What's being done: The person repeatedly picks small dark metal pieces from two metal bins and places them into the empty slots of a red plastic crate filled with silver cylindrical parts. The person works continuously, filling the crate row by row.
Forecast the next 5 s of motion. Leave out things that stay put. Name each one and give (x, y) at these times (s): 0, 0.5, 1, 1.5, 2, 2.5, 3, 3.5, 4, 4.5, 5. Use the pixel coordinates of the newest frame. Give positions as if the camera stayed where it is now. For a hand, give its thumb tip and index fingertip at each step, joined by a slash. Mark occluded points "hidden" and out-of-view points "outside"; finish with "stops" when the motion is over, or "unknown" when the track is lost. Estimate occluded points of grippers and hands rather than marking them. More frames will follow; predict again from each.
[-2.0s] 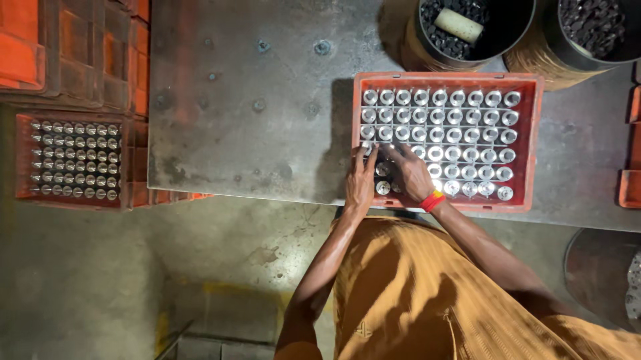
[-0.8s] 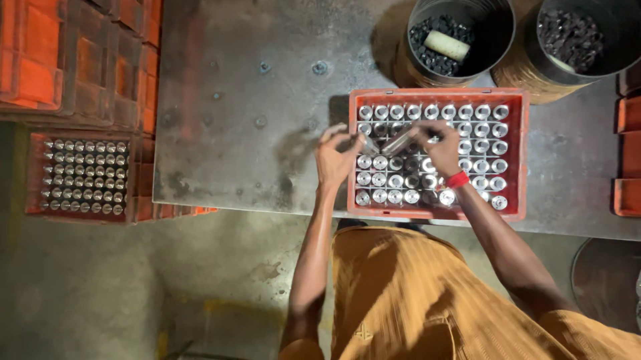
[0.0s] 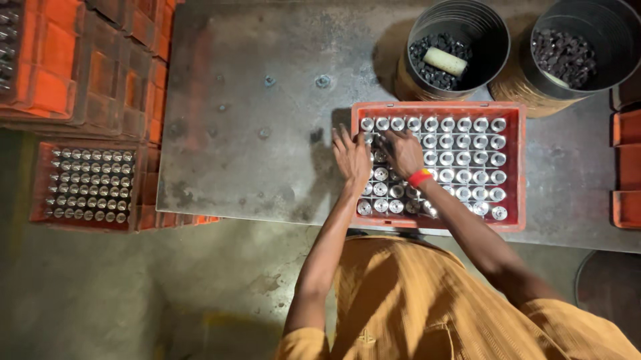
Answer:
silver metal cylinder: (383, 124) (383, 124) (383, 124) (384, 123) (414, 116) (400, 123) hidden hidden hidden hidden hidden
silver metal cylinder: hidden hidden hidden hidden hidden hidden (432, 123) (418, 123) stops
silver metal cylinder: hidden hidden hidden hidden hidden hidden hidden hidden hidden (421, 139) (450, 145)
left hand: (368, 145)/(362, 128) (369, 139)/(356, 130) (374, 155)/(373, 137) (371, 125)/(359, 105) (352, 106)/(361, 111) (380, 136)/(386, 119) (406, 119)/(398, 110) (407, 136)/(406, 119) (404, 132)/(407, 118) (406, 141)/(392, 128) (384, 127)/(384, 133)
right hand: (380, 145)/(381, 131) (391, 139)/(392, 133) (385, 156)/(381, 135) (376, 123)/(376, 112) (418, 98)/(409, 94) (409, 138)/(408, 118) (431, 116)/(437, 108) (432, 140)/(423, 114) (417, 144)/(420, 128) (409, 138)/(415, 129) (446, 137)/(445, 133)

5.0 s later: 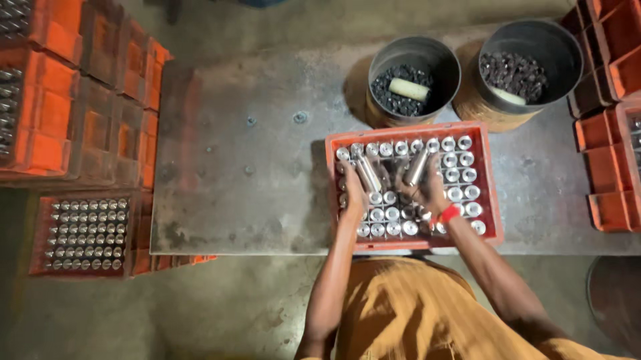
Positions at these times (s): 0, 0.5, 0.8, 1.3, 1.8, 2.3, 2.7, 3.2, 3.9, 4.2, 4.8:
silver metal cylinder: (417, 167) (387, 164) (387, 163) (387, 163) (387, 163) (387, 163) (387, 163) (387, 163) (387, 163) hidden hidden
silver metal cylinder: hidden hidden (388, 180) (410, 185) (389, 179) (389, 179) (389, 179) (389, 179) (389, 179) hidden hidden
silver metal cylinder: hidden hidden hidden hidden (390, 197) (422, 196) (392, 194) (391, 196) (391, 196) hidden hidden
left hand: (354, 156)/(357, 161) (370, 177)/(373, 165) (381, 179)/(371, 173) (371, 178)/(369, 179) (376, 201)/(367, 193) (363, 190)/(361, 187) (374, 214)/(378, 200) (383, 214)/(372, 205) (381, 222)/(382, 211) (390, 185)/(390, 179) (411, 144)/(397, 136)
right hand: (412, 160)/(411, 156) (399, 188)/(395, 169) (387, 187)/(385, 174) (398, 179)/(404, 171) (391, 203)/(393, 190) (413, 193)/(414, 188) (400, 211)/(396, 195) (393, 220)/(394, 212) (399, 220)/(396, 208) (417, 181)/(417, 175) (424, 144)/(426, 137)

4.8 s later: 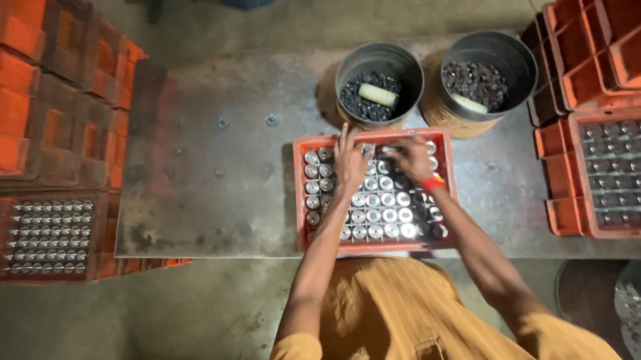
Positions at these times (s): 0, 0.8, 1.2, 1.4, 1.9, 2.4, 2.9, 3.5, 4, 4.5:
silver metal cylinder: hidden (385, 166) (387, 167) (422, 165) (384, 164) stops
silver metal cylinder: hidden hidden hidden hidden (385, 183) (413, 182) (387, 178) stops
silver metal cylinder: hidden hidden hidden hidden hidden hidden hidden (416, 198) (386, 198) (389, 198)
left hand: (375, 148)/(362, 140) (371, 170)/(363, 159) (376, 164)/(365, 156) (350, 158)/(372, 159) (369, 187)/(370, 174) (367, 174)/(362, 166) (373, 193)/(376, 180) (373, 195)/(366, 190) (372, 210)/(371, 196) (382, 217)/(371, 205)
right hand: (386, 148)/(388, 142) (382, 171)/(385, 160) (384, 165)/(389, 159) (424, 153)/(415, 149) (391, 188)/(389, 174) (421, 172)/(421, 165) (398, 199)/(393, 181) (430, 183)/(426, 176) (395, 213)/(392, 197) (391, 219)/(393, 210)

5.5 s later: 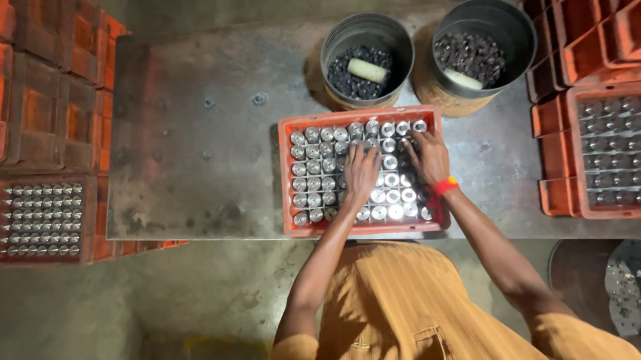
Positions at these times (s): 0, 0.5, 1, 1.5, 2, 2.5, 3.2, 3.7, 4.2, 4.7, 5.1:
silver metal cylinder: (404, 128) (409, 130) (415, 134) (403, 126) (403, 126) (403, 126) (403, 126) (403, 126) (403, 126) (403, 126) hidden
silver metal cylinder: hidden hidden hidden (404, 145) (426, 140) (407, 142) (406, 142) (406, 142) (406, 142) (406, 142) hidden
silver metal cylinder: hidden hidden hidden hidden hidden hidden (421, 161) (407, 162) stops
silver metal cylinder: hidden hidden hidden hidden hidden hidden hidden hidden (409, 178) (427, 180) (409, 175)
left hand: (380, 155)/(378, 146) (399, 125)/(384, 117) (394, 140)/(387, 125) (389, 150)/(381, 139) (392, 134)/(381, 129) (389, 157)/(391, 141) (391, 159)/(380, 151) (391, 178)/(395, 162) (399, 180)/(387, 172) (395, 181)/(387, 174) (393, 197)/(391, 189)
right hand: (404, 141)/(407, 132) (407, 130)/(410, 119) (411, 144)/(424, 119) (398, 146)/(404, 137) (441, 124)/(443, 118) (415, 158)/(408, 140) (424, 161)/(429, 151) (418, 182)/(413, 162) (403, 181)/(409, 175) (423, 180)/(426, 181) (414, 198)/(415, 190)

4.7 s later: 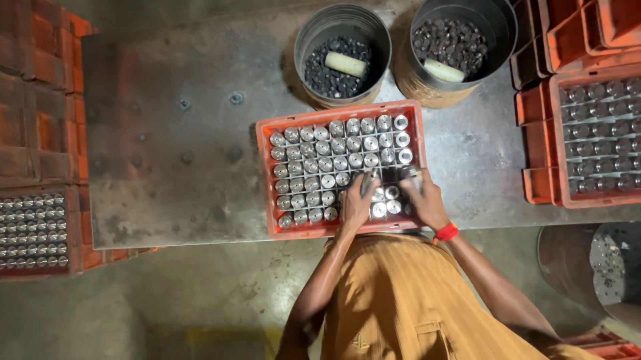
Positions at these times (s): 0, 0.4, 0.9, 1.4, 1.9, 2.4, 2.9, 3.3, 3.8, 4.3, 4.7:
silver metal cylinder: (410, 177) (391, 174) (391, 174) (391, 174) hidden hidden hidden hidden hidden hidden hidden
silver metal cylinder: hidden hidden hidden (408, 189) (409, 191) (429, 199) (410, 192) hidden hidden hidden hidden
silver metal cylinder: hidden hidden hidden hidden (405, 156) (405, 156) (405, 156) (408, 155) (420, 161) (406, 158) hidden
left hand: (377, 180)/(370, 172) (376, 196)/(374, 188) (376, 198)/(366, 188) (376, 211)/(374, 193) (406, 181)/(399, 172) (405, 160)/(402, 156) (403, 177)/(408, 168) (409, 143)/(398, 131) (407, 122)/(396, 117) (405, 141)/(407, 126) (400, 193)/(396, 178)
right hand: (405, 178)/(409, 178) (396, 197)/(398, 188) (410, 195)/(411, 186) (395, 211)/(400, 191) (412, 200)/(418, 186) (449, 189)/(446, 180) (416, 213)/(414, 188) (404, 161)/(415, 141) (434, 151)/(437, 140) (409, 175)/(405, 151) (399, 123)/(408, 111)

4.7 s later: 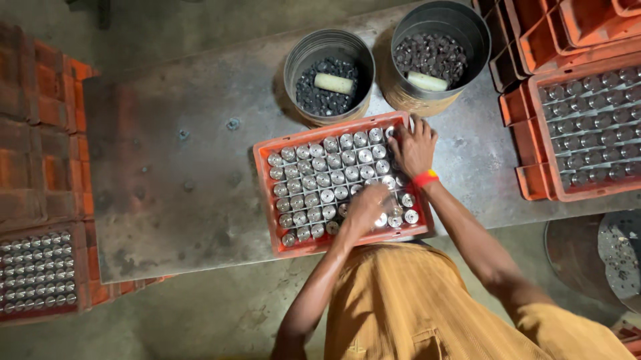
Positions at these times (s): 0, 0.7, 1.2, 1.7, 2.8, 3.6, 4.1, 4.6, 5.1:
handful of small dark metal pieces: hidden hidden hidden hidden (424, 46) (435, 38) (443, 47) (318, 208) (292, 232)
silver metal cylinder: (393, 132) (421, 145) (392, 132) stops
left hand: (397, 202)/(392, 187) (390, 213)/(399, 195) (312, 208)/(310, 199) (279, 195)/(268, 202) (267, 193)/(263, 197) (265, 193)/(264, 197) (264, 197)/(263, 199) (286, 217)/(293, 215) (299, 225)/(311, 220)
right hand: (389, 135)/(396, 123) (415, 126)/(414, 128) (395, 157)/(396, 141) (406, 140)/(425, 120) (399, 42)/(416, 29) (418, 27)/(424, 30) (452, 16)/(444, 23) (322, 188)/(319, 195) (273, 242)/(273, 235)

